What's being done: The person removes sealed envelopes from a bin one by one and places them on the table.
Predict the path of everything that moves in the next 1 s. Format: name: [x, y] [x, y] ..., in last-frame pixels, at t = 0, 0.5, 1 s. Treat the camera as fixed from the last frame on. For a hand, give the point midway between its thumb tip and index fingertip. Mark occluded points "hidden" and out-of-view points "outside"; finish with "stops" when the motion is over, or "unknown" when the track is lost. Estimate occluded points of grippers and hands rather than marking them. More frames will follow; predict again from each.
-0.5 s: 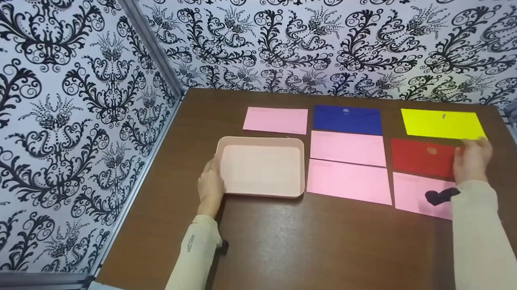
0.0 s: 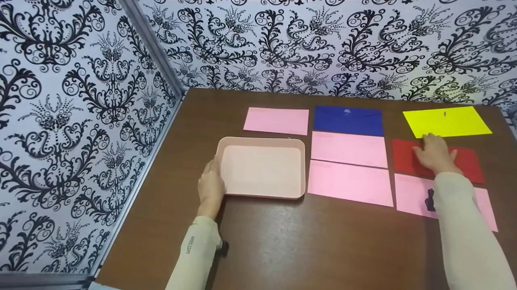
right hand: [422, 142] [402, 142] unknown

